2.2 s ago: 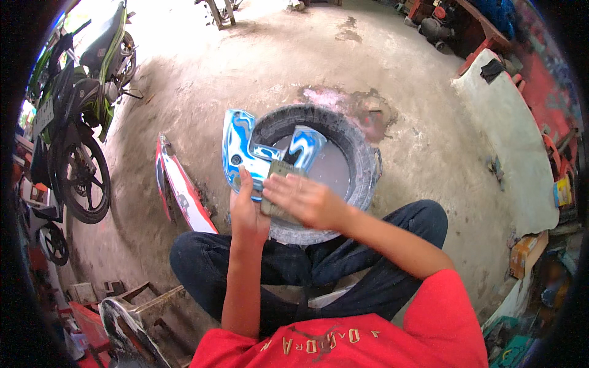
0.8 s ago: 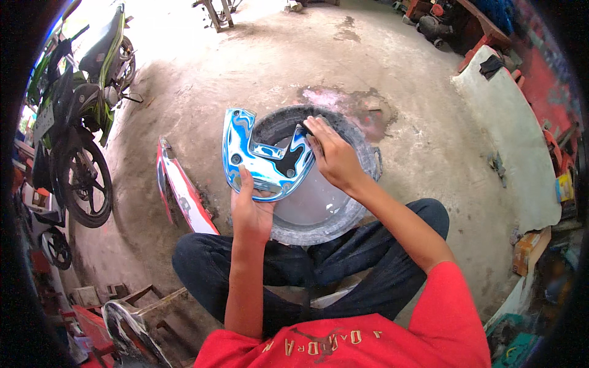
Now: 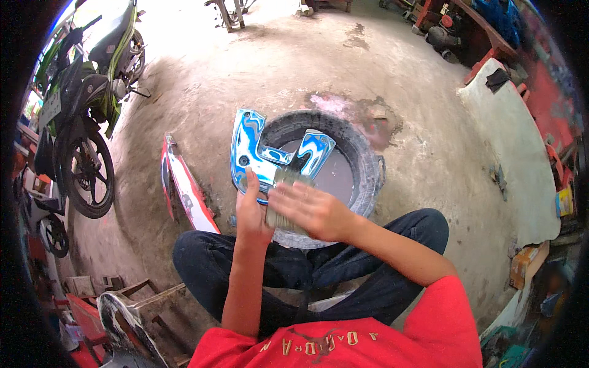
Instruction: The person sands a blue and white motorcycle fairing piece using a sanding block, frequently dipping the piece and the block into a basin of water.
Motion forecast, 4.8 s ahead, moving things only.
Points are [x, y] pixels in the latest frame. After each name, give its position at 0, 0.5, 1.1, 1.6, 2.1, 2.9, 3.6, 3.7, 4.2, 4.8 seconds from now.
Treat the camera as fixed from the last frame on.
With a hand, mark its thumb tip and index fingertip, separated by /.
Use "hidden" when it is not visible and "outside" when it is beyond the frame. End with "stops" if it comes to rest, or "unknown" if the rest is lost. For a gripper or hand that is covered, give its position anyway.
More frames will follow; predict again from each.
gray-green sanding block: [286, 197] [324, 132] [319, 132] [284, 202] [323, 133] [290, 182] [314, 143] [321, 132] [311, 148] [300, 164]
left hand: [250, 170]/[259, 159] [251, 169]/[261, 156] [246, 167]/[255, 154] [246, 169]/[253, 157] [258, 169]/[264, 154] [263, 173]/[274, 159] [256, 172]/[266, 156] [257, 172]/[267, 155] [257, 173]/[269, 161] [255, 169]/[263, 156]
right hand: [299, 205]/[278, 192] [320, 157]/[309, 131] [312, 169]/[293, 148] [302, 197]/[278, 186] [323, 150]/[314, 126] [302, 201]/[280, 187] [321, 163]/[302, 146] [326, 155]/[309, 135] [314, 183]/[292, 168] [313, 179]/[294, 161]

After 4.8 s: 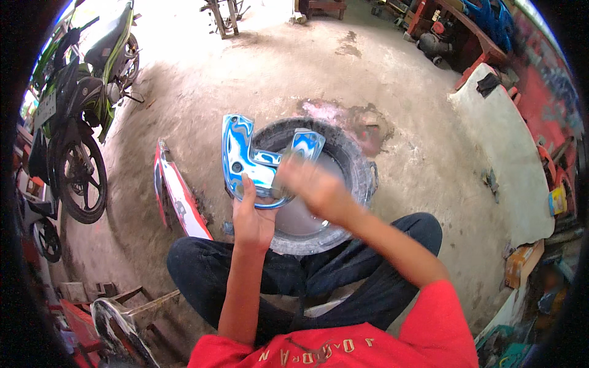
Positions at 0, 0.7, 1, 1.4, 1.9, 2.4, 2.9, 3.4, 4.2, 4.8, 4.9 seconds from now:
blue and white fairing piece: [263, 175] [272, 176] [267, 175] [268, 177] [270, 182] [263, 178] [255, 188] [258, 185] [276, 195] [271, 195] [270, 194]
gray-green sanding block: [290, 172] [311, 141] [308, 139] [321, 130] [328, 132] [323, 198] [313, 194] [320, 147] [291, 179] [290, 193] [284, 205]
left hand: [245, 177]/[253, 164] [254, 178]/[264, 164] [246, 178]/[257, 164] [250, 179]/[260, 167] [245, 173]/[256, 162] [257, 182]/[245, 165] [238, 186]/[238, 176] [241, 183]/[238, 164] [247, 182]/[256, 179] stops
right hand: [303, 186]/[284, 169] [312, 163]/[299, 141] [306, 170]/[293, 147] [319, 143]/[318, 126] [327, 138]/[324, 132] [319, 190]/[322, 196] [309, 196]/[312, 202] [320, 145]/[318, 147] [298, 200]/[283, 182] [297, 207]/[281, 186] [294, 214]/[276, 194]

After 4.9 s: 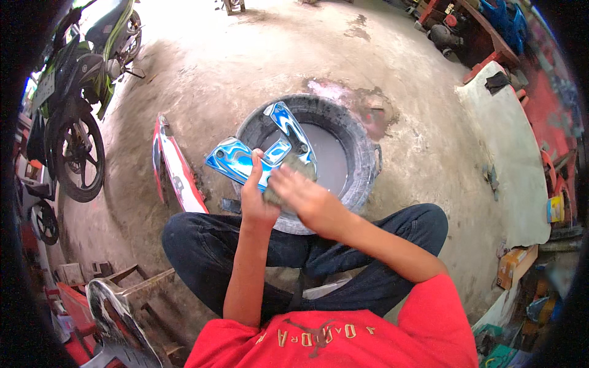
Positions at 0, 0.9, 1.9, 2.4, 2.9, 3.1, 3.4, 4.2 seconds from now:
blue and white fairing piece: [273, 169] [272, 169] [289, 170] [278, 172] [278, 170] [291, 171] [289, 174] [275, 170]
gray-green sanding block: [288, 181] [288, 183] [310, 143] [291, 169] [291, 173] [312, 146] [306, 144] [290, 181]
right hand: [297, 192]/[280, 170] [301, 189]/[281, 171] [302, 181]/[289, 154] [300, 190]/[283, 166] [298, 194]/[282, 170] [308, 178]/[296, 152] [307, 174]/[293, 147] [303, 191]/[283, 172]

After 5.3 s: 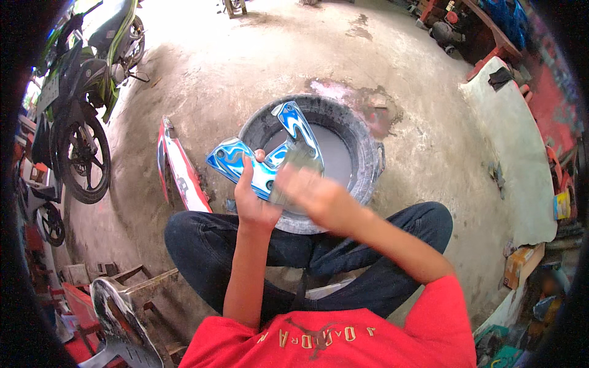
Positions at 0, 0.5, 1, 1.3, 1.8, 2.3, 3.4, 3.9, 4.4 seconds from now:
blue and white fairing piece: [276, 170] [289, 170] [285, 161] [286, 159] [282, 174] [288, 174] [285, 164] [281, 173] [287, 171]
gray-green sanding block: [294, 178] [320, 139] [286, 189] [286, 184] [302, 161] [315, 139] [283, 192] [302, 158] [309, 154]
right hand: [303, 195]/[285, 177] [316, 171]/[301, 151] [301, 206]/[278, 192] [310, 190]/[289, 171] [310, 187]/[294, 164] [318, 170]/[302, 147] [301, 197]/[282, 178] [307, 186]/[294, 163] [316, 175]/[303, 152]

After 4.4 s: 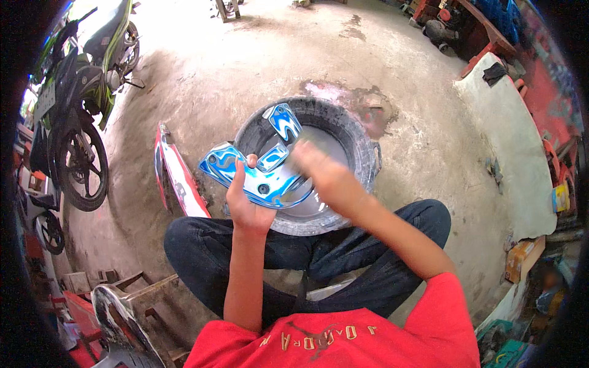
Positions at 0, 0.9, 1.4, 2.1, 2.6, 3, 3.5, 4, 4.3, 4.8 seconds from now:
gray-green sanding block: [303, 155] [291, 175] [286, 180] [279, 194] [301, 154] [277, 201] [300, 156] [308, 147] [310, 144] [275, 202]
right hand: [311, 176]/[296, 154] [304, 187]/[285, 168] [298, 199]/[279, 178] [295, 200]/[277, 179] [307, 182]/[290, 160] [295, 207]/[277, 188] [303, 185]/[290, 161] [312, 175]/[295, 153] [306, 181]/[294, 158] [294, 206]/[275, 186]

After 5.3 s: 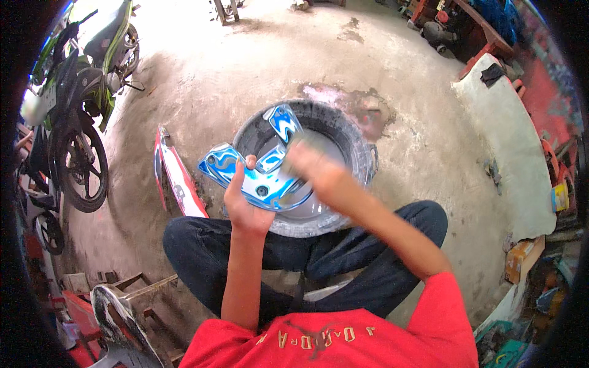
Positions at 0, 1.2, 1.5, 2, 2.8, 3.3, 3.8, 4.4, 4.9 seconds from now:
gray-green sanding block: [298, 155] [314, 141] [314, 140] [279, 201] [301, 160] [307, 155] [278, 195] [288, 181] [316, 141]
right hand: [304, 182]/[287, 163] [310, 175]/[298, 151] [309, 181]/[290, 159] [294, 208]/[278, 187] [297, 194]/[283, 172] [306, 179]/[296, 156] [294, 204]/[274, 183] [300, 194]/[285, 171] [311, 178]/[295, 154]

